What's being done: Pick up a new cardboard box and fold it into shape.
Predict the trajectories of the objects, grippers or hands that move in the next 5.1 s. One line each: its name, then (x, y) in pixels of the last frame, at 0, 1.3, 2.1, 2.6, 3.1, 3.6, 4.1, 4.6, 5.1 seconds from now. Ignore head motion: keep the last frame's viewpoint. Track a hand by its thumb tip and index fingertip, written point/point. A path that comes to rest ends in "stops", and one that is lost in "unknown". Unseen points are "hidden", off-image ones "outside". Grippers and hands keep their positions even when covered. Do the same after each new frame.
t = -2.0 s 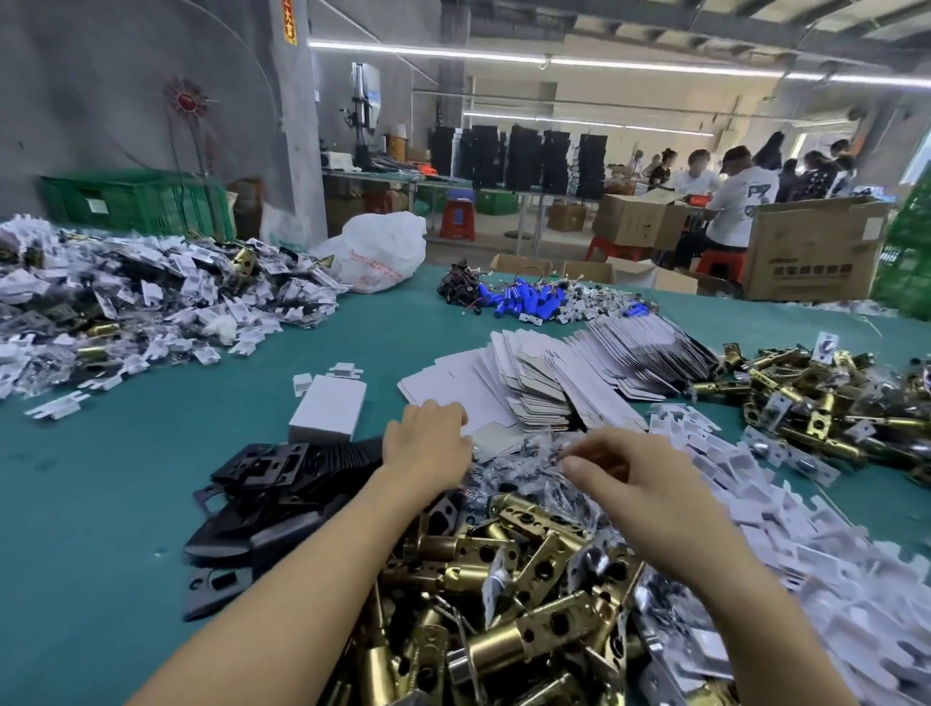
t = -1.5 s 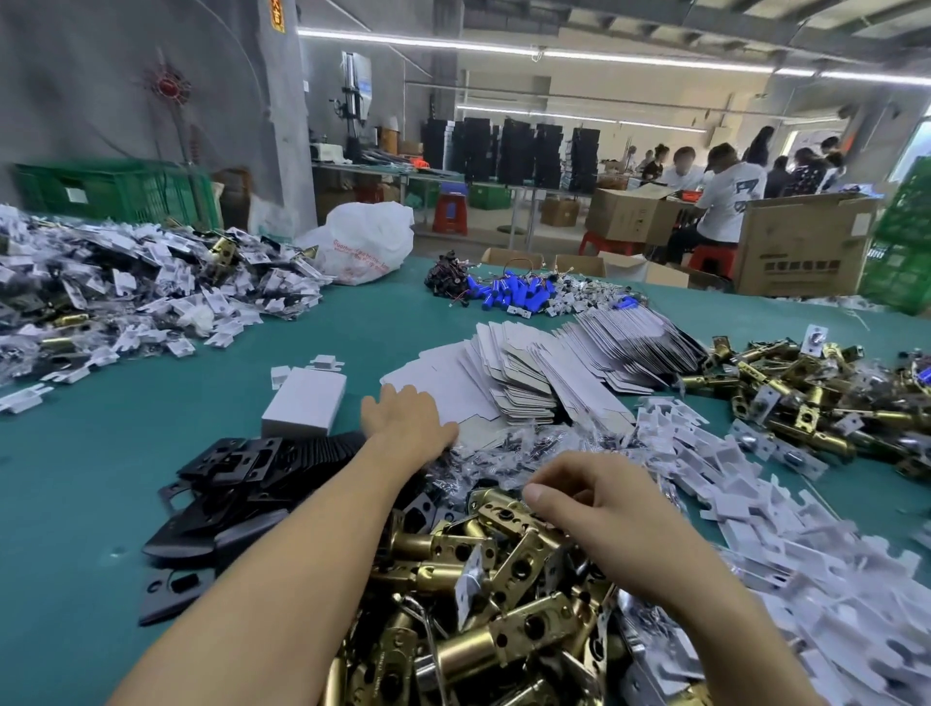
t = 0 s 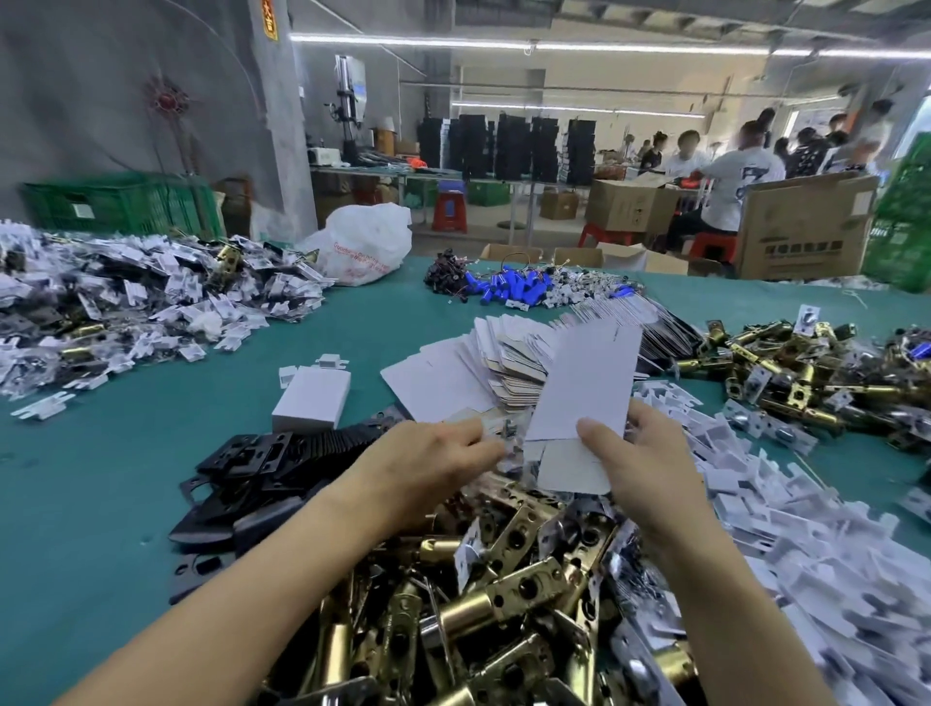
small white cardboard box: (585, 396) (469, 348) (496, 390) (517, 375) (534, 394) (513, 415) (502, 410) (538, 443) (559, 460)
left hand: (450, 448)/(486, 452) (533, 406)/(456, 282) (578, 413)/(475, 329) (543, 379)/(471, 291) (571, 407)/(539, 316) (560, 403)/(507, 311) (578, 401)/(472, 327) (602, 447)/(526, 363) (630, 489)/(560, 372)
right hand: (581, 419)/(580, 416) (510, 422)/(519, 326) (529, 387)/(543, 364) (508, 385)/(503, 351) (581, 363)/(538, 350) (554, 359)/(540, 323) (555, 379)/(565, 317) (607, 352)/(592, 342) (594, 396)/(628, 369)

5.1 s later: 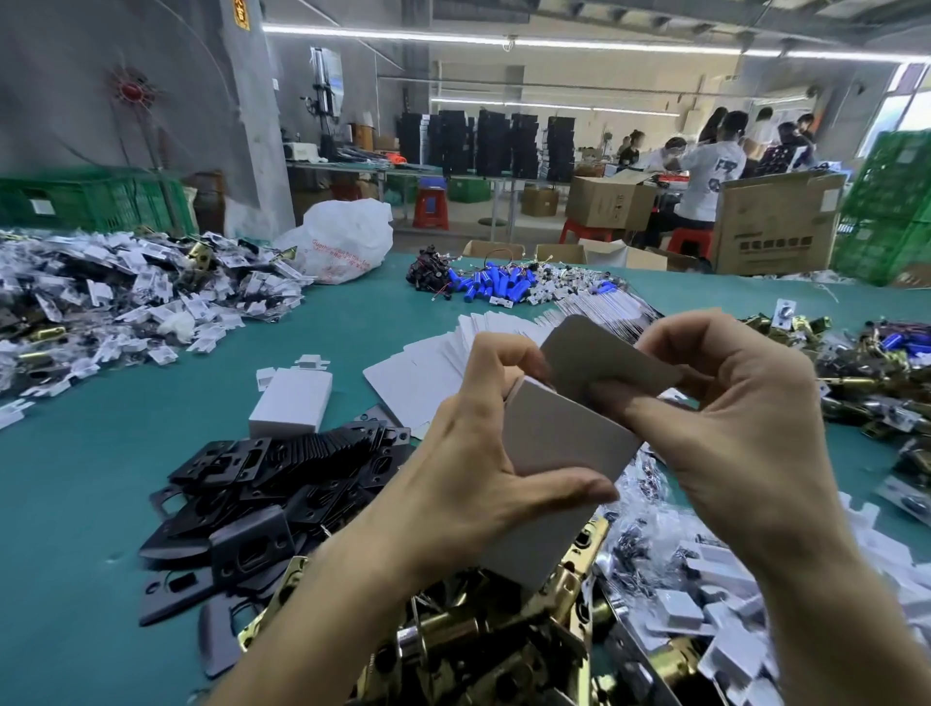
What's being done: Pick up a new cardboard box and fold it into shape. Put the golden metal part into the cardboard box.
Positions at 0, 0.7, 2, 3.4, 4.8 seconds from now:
small white cardboard box: (553, 463) (538, 462) (516, 453) (412, 335) (471, 456)
golden metal door latch: hidden hidden hidden (490, 493) (562, 281)
left hand: (627, 492)/(553, 372) (610, 488)/(534, 330) (578, 417)/(507, 328) (491, 390)/(401, 332) (497, 513)/(535, 427)
right hand: (586, 395)/(621, 368) (577, 387)/(577, 370) (576, 382)/(544, 347) (470, 489)/(512, 490) (551, 259)/(612, 227)

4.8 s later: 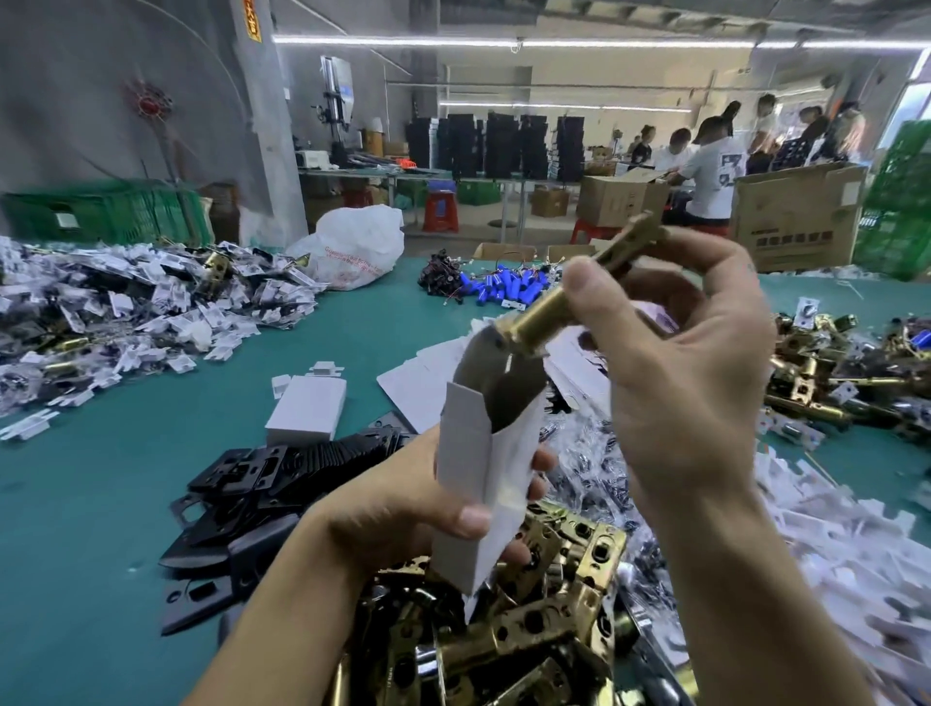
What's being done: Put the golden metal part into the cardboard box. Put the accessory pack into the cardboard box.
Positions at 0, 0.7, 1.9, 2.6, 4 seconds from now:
small white cardboard box: (487, 466) (466, 460) (451, 421) (468, 426) (489, 450)
golden metal door latch: (579, 288) (483, 359) hidden hidden hidden
left hand: (517, 527)/(552, 435) (477, 484)/(535, 440) (469, 439)/(521, 395) (488, 454)/(515, 401) (496, 489)/(540, 422)
right hand: (567, 265)/(630, 231) (485, 317)/(498, 330) (645, 418)/(646, 396) (640, 439)/(650, 418) (518, 370)/(495, 334)

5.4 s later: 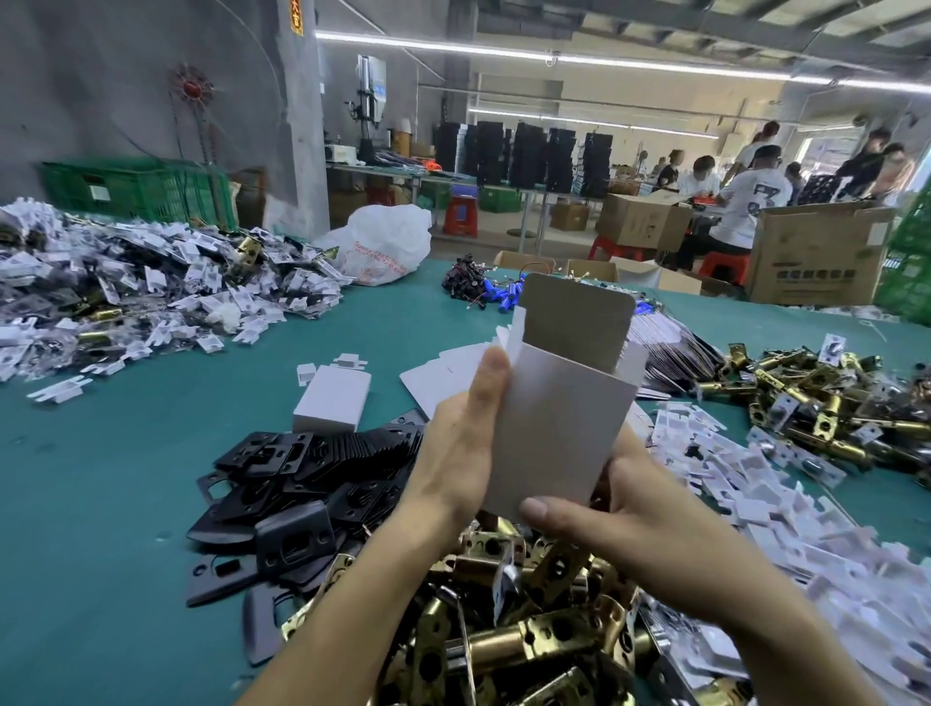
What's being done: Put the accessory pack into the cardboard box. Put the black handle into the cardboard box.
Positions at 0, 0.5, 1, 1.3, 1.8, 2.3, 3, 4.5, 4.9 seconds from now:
small white cardboard box: (556, 425) (650, 373) (609, 392) (612, 396) (601, 406) (593, 417) (521, 447) (542, 370) (587, 450)
black metal strike plate: hidden hidden hidden (428, 461) (430, 455) (446, 368) (494, 324) (562, 420) (669, 366)
left hand: (513, 346)/(545, 413) (408, 446)/(411, 439) (434, 497)/(442, 437) (436, 499)/(442, 449) (443, 495)/(432, 444) (451, 350)/(458, 364) (501, 344)/(473, 355) (563, 392)/(576, 387) (587, 495)/(557, 350)
right hand: (525, 506)/(530, 432) (611, 445)/(648, 374) (573, 465)/(607, 389) (579, 465)/(614, 387) (577, 475)/(604, 398) (563, 478)/(596, 408) (545, 499)/(545, 437) (562, 428)/(576, 422) (681, 365)/(706, 339)

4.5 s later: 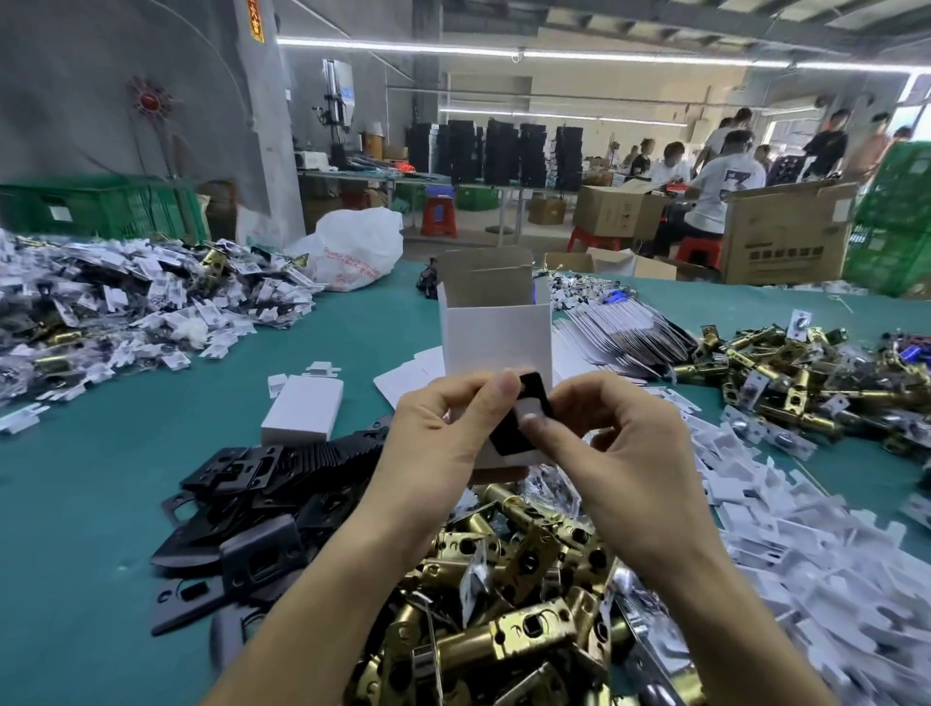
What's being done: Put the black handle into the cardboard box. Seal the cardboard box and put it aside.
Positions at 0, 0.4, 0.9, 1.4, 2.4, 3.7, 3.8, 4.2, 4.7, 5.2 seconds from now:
small white cardboard box: (496, 364) (550, 442) (571, 459) (550, 462) (504, 418) (550, 458) (551, 462) (544, 464) (522, 442) (534, 442)
black metal strike plate: (519, 413) (619, 351) (588, 378) hidden hidden hidden hidden hidden hidden hidden
small clear bag of screws: hidden hidden hidden hidden (587, 471) (561, 385) (554, 395) hidden hidden hidden
left hand: (515, 385)/(534, 379) (552, 488)/(514, 343) (552, 502)/(553, 438) (551, 499)/(547, 435) (518, 442)/(508, 404) (548, 468)/(557, 426) (550, 472)/(559, 430) (546, 468)/(556, 431) (507, 416)/(539, 412) (517, 405)/(539, 393)
right hand: (522, 421)/(534, 415) (633, 349)/(652, 322) (618, 357)/(617, 349) (568, 400)/(561, 392) (590, 454)/(583, 466) (566, 385)/(586, 371) (562, 391)/(566, 385) (518, 431)/(518, 419) (582, 400)/(584, 364) (592, 390)/(571, 371)

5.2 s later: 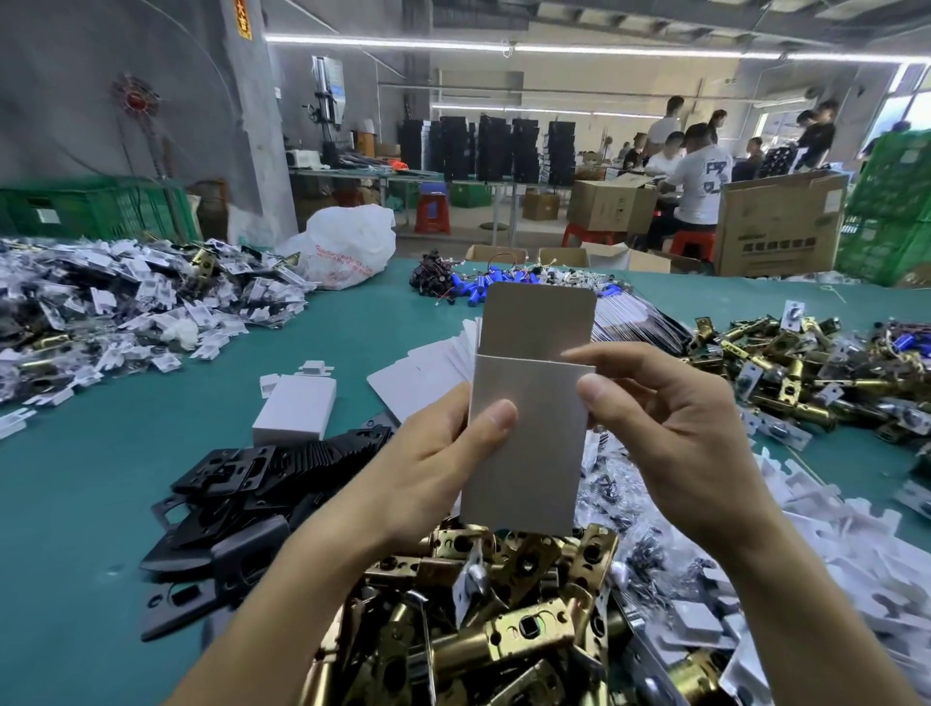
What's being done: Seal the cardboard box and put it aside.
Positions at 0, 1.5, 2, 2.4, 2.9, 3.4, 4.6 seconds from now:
small white cardboard box: (527, 437) (531, 497) (539, 508) (538, 508) (540, 504) (536, 504) (536, 437)
left hand: (509, 399)/(531, 387) (511, 424)/(505, 365) (538, 455)/(535, 380) (533, 439)/(529, 421) (527, 430)/(499, 385) (525, 430)/(528, 367) (534, 476)/(530, 448)
right hand: (584, 383)/(562, 363) (591, 440)/(564, 410) (575, 468)/(551, 358) (589, 449)/(573, 436) (585, 398)/(573, 388) (566, 414)/(570, 396) (604, 396)/(591, 371)

